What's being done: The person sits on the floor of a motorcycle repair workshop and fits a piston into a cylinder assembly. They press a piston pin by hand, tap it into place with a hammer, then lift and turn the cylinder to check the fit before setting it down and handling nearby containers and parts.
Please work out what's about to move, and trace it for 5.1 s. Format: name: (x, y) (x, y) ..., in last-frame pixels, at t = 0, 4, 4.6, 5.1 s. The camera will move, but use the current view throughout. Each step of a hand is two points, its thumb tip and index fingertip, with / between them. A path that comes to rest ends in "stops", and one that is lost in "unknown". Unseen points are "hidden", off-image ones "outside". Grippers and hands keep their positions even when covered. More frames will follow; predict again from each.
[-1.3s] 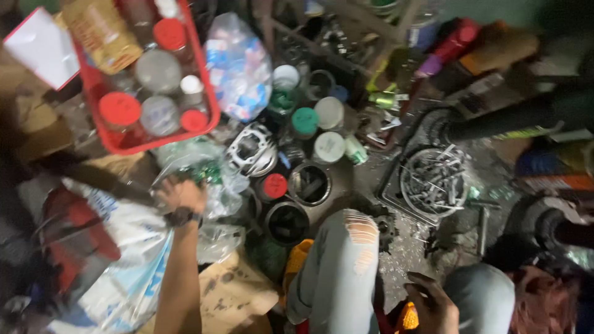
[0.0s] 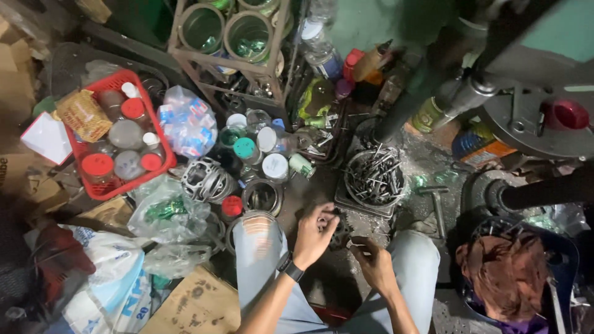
aluminium motorcycle cylinder head: (332, 225) (322, 199) stops
right hand: (354, 249)/(353, 240) (243, 16)/(250, 18) outside outside

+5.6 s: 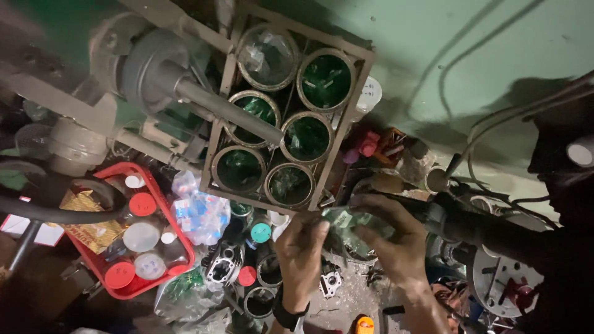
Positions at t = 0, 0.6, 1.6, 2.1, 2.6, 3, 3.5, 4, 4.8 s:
aluminium motorcycle cylinder head: (330, 282) (330, 282) (330, 282) (330, 282) (330, 282) (330, 282) (330, 282) (330, 282) (360, 283)
engine valve in green plastic wrapper: hidden hidden hidden hidden (341, 164) (334, 270) outside outside outside
left hand: (326, 225)/(326, 219) (313, 212)/(322, 223) unknown
right hand: (358, 231)/(362, 202) (353, 227)/(352, 208) (311, 93)/(314, 77) (308, 83)/(309, 83) (339, 173)/(338, 163) (340, 273)/(339, 274) outside outside outside

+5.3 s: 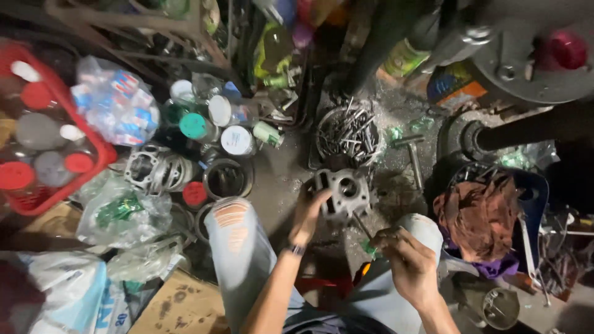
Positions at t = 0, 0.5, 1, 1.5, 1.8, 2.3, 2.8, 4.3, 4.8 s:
aluminium motorcycle cylinder head: (342, 193) (305, 248) (303, 258) (305, 254) (305, 253) (304, 253) (300, 247) (304, 252) (304, 251)
engine valve in green plastic wrapper: (369, 243) (338, 285) (323, 269) (322, 267) (321, 270) (324, 264) (329, 265) (335, 266) (334, 265)
left hand: (329, 193)/(325, 180) (285, 260)/(278, 227) (297, 277)/(273, 233) (298, 266)/(276, 235) (297, 265)/(279, 239) (306, 270)/(276, 241) (313, 274)/(258, 243) (319, 280)/(266, 245) (321, 278)/(266, 246)
right hand: (390, 250)/(380, 243) (361, 284)/(341, 276) (350, 287)/(323, 274) (329, 287)/(328, 265) (329, 288)/(326, 266) (332, 281)/(334, 261) (332, 271)/(345, 259) (330, 272)/(338, 255) (331, 270)/(338, 253)

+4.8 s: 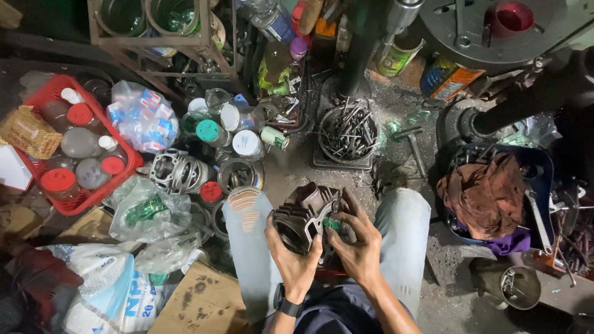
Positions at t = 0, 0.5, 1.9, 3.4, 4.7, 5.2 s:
aluminium motorcycle cylinder head: (308, 221) (305, 221) (304, 221) (271, 274) (265, 288) (264, 288)
engine valve in green plastic wrapper: (332, 225) (334, 223) (338, 225) (329, 235) (331, 259) (334, 260)
left hand: (321, 236)/(273, 214) (323, 237)/(269, 215) (321, 238)/(270, 217) (222, 293)/(247, 267) outside/(189, 251) outside/(195, 249)
right hand: (330, 229)/(335, 214) (336, 226)/(335, 214) (342, 229)/(341, 216) (338, 260)/(332, 223) (332, 279)/(325, 244) (334, 282)/(328, 246)

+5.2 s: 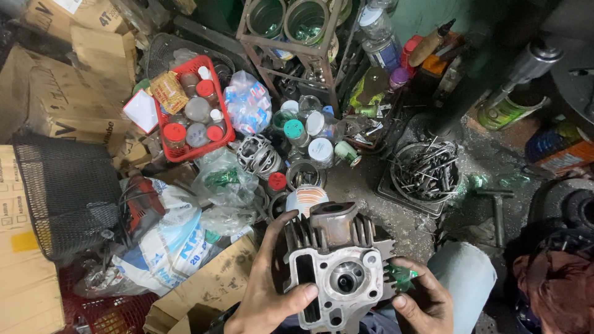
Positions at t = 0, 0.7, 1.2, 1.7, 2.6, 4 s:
aluminium motorcycle cylinder head: (336, 269) (336, 269) (334, 266) (333, 264) (336, 262) (326, 258)
engine valve in green plastic wrapper: (401, 276) (403, 283) (402, 283) (400, 280) (401, 274) (428, 244)
left hand: (314, 290)/(296, 212) (302, 271)/(300, 223) (300, 265)/(302, 228) (302, 259)/(320, 250) (305, 258)/(317, 238) (299, 264)/(312, 255)
right hand: (397, 295)/(397, 261) (393, 298)/(400, 272) (394, 294)/(399, 270) (393, 293)/(397, 270) (394, 289)/(398, 268) (434, 254)/(435, 244)

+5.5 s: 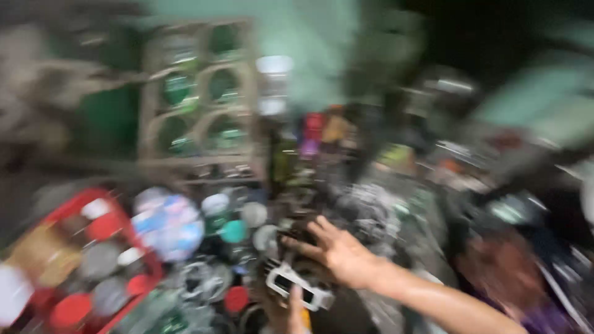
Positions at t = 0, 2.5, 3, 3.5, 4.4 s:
aluminium motorcycle cylinder head: (299, 278) hidden (452, 277) outside (371, 332)

